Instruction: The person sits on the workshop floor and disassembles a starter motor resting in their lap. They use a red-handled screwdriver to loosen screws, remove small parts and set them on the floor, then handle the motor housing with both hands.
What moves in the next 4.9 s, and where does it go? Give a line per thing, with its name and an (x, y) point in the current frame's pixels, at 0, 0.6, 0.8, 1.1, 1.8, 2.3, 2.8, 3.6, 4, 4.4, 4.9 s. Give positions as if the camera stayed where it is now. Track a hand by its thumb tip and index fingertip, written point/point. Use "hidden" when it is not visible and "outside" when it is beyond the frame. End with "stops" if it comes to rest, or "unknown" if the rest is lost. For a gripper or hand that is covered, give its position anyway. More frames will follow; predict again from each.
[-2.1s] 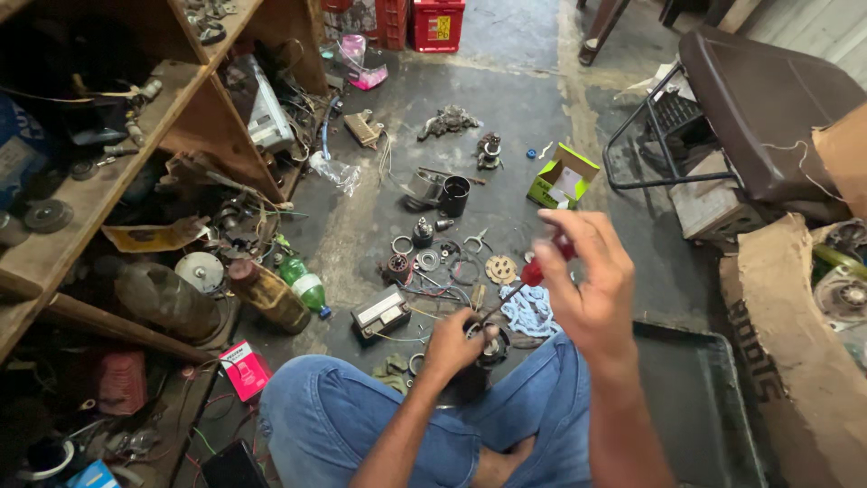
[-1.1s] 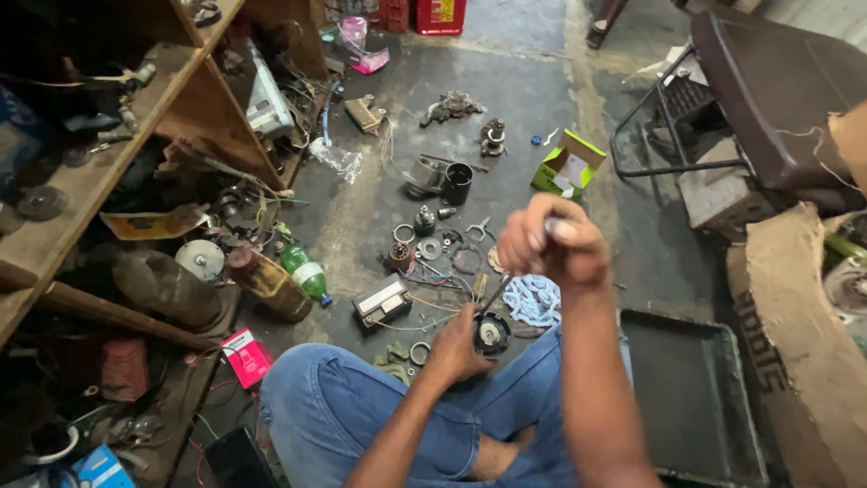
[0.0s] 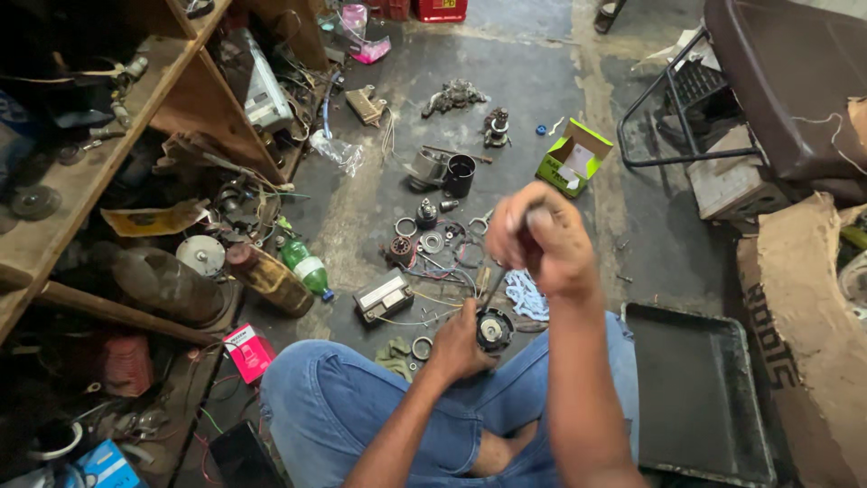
red-handled screwdriver: (507, 267) (528, 259) (519, 272) (515, 262) (517, 260) (519, 258) (516, 262) (508, 257) (515, 261) (519, 264) (522, 256)
right hand: (544, 211)/(521, 222) (573, 188)/(556, 195) (585, 224)/(558, 219) (541, 210)/(537, 205) (594, 271)/(570, 282) (552, 231)/(528, 244) (551, 202)/(538, 195) (519, 213)/(514, 186) (534, 223)/(523, 186) (544, 224)/(529, 194) (551, 217)/(551, 184)

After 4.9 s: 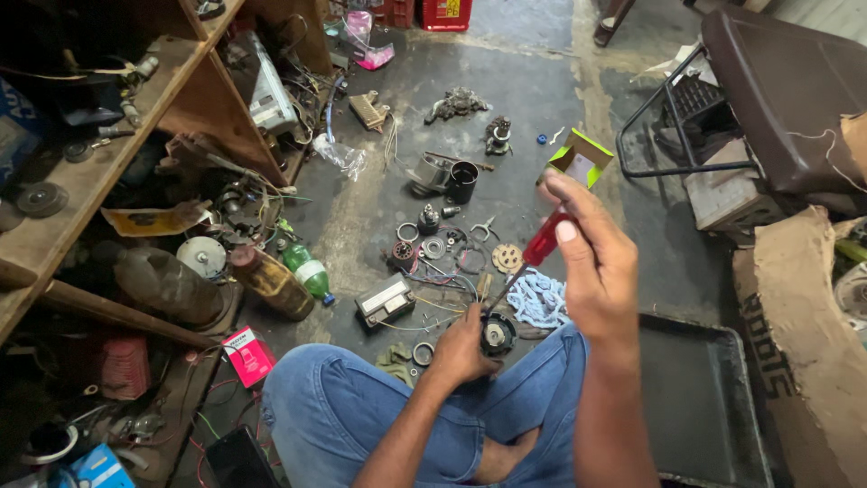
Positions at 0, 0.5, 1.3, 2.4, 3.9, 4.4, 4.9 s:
right hand: (558, 224)/(559, 191) (558, 234)/(550, 203) (545, 225)/(560, 199) (551, 232)/(553, 196) (544, 240)/(555, 210) (545, 231)/(560, 202) (550, 232)/(562, 209)

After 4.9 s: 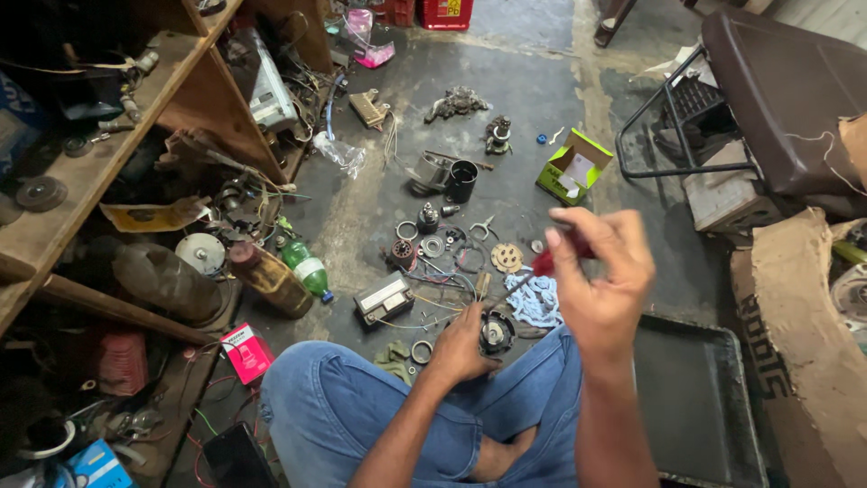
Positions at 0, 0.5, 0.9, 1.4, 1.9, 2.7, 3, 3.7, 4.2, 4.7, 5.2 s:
red-handled screwdriver: (534, 271) (523, 271) (534, 270) (516, 277) (516, 265) (520, 272) (515, 270) (522, 273) (524, 273) (520, 259) (522, 272)
right hand: (549, 231)/(561, 208) (527, 235)/(543, 206) (552, 237)/(561, 205) (555, 257)/(530, 276) (563, 198)/(539, 206) (555, 235)/(527, 250) (555, 217)/(531, 234) (559, 218)/(540, 222) (562, 218)/(551, 236) (558, 203)/(537, 215) (562, 223)/(534, 229)

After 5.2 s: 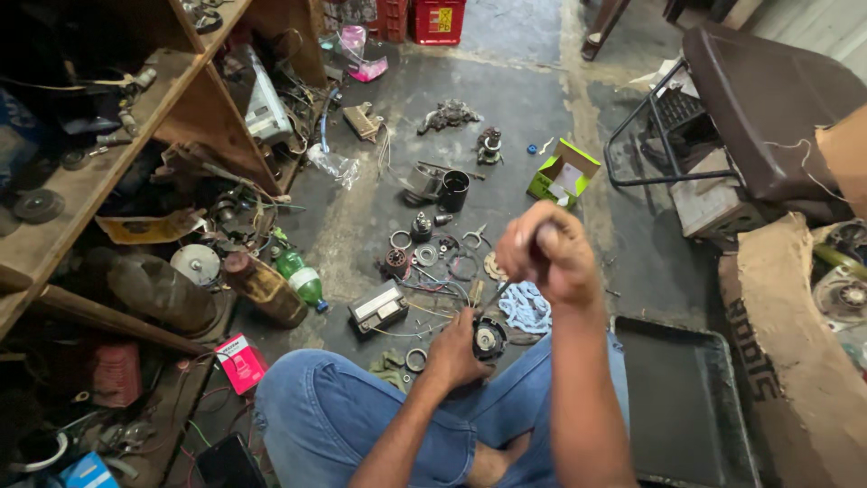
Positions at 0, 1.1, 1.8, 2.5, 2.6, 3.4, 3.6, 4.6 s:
right hand: (550, 229)/(523, 236) (550, 225)/(532, 250) (571, 204)/(535, 225) (553, 230)/(527, 256) (556, 239)/(530, 262) (549, 231)/(527, 250) (552, 234)/(544, 268) (554, 241)/(533, 238)

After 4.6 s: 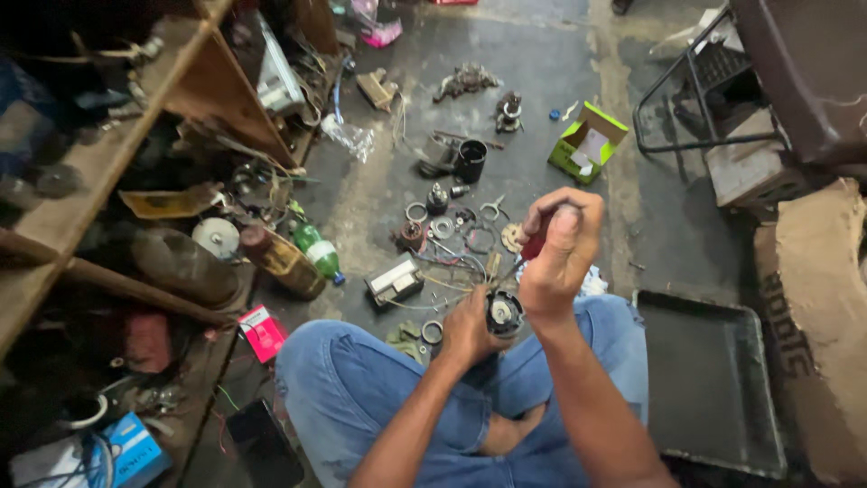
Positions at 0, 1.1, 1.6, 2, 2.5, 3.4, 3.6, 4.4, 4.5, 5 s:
red-handled screwdriver: (526, 255) (525, 265) (531, 267) (516, 257) (530, 260) (590, 250) (603, 259) stops
black starter motor housing: (501, 314) (501, 310) (500, 311) (502, 311) (502, 313) (503, 328) (502, 335) (506, 346) stops
left hand: (512, 338)/(490, 286) (512, 334)/(489, 285) (509, 335)/(488, 286) (511, 334)/(490, 286) (513, 337)/(492, 286) (520, 353)/(494, 294) (509, 335)/(495, 304) (508, 342)/(496, 315) stops
right hand: (573, 212)/(551, 209) (567, 192)/(546, 228) (562, 207)/(541, 216) (555, 181)/(537, 221) (592, 189)/(556, 223) (534, 227)/(550, 231) (537, 270)/(550, 269) (529, 270)/(537, 239) (525, 270)/(534, 238) (528, 254)/(534, 240)

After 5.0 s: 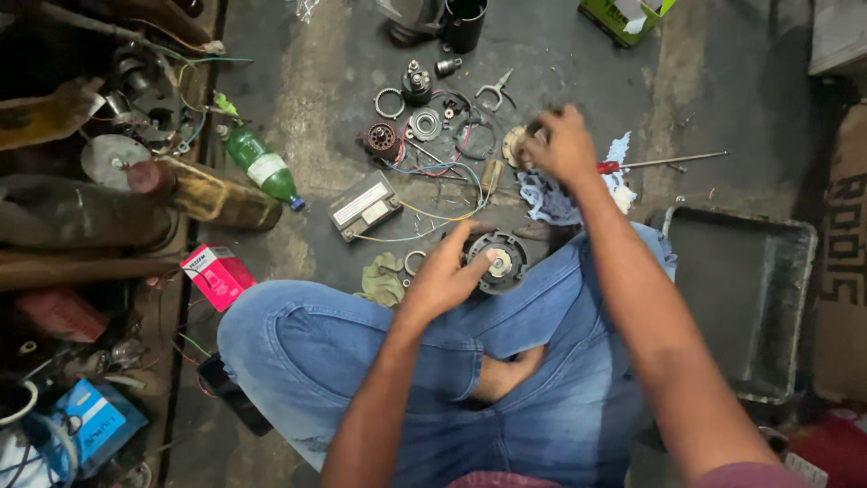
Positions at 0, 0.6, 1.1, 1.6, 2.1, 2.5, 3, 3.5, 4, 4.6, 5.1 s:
black starter motor housing: (496, 262) (494, 266) (502, 252) (505, 239) stops
thin black ring: (475, 141) (472, 141) (546, 147) (496, 265) (496, 263) (502, 260) (501, 260) (492, 264) (502, 261) (500, 257) (496, 270)
left hand: (491, 252)/(486, 226) (484, 244)/(476, 230) (472, 231)/(474, 224) (485, 217)/(486, 222) (483, 224)/(484, 223) (484, 230)/(487, 230) (475, 212)/(481, 215) (483, 212)/(486, 223) (494, 237)/(489, 233) (480, 228)/(476, 211) (485, 243)/(493, 216)
right hand: (532, 137)/(541, 118) (476, 167)/(478, 144) (527, 142)/(528, 128) (530, 257)/(528, 244) (531, 256)/(527, 244) (543, 243)/(552, 215) (547, 227)/(569, 188) (530, 273)/(515, 262) (541, 237)/(549, 222) (540, 227)/(545, 201) (535, 243)/(529, 208)

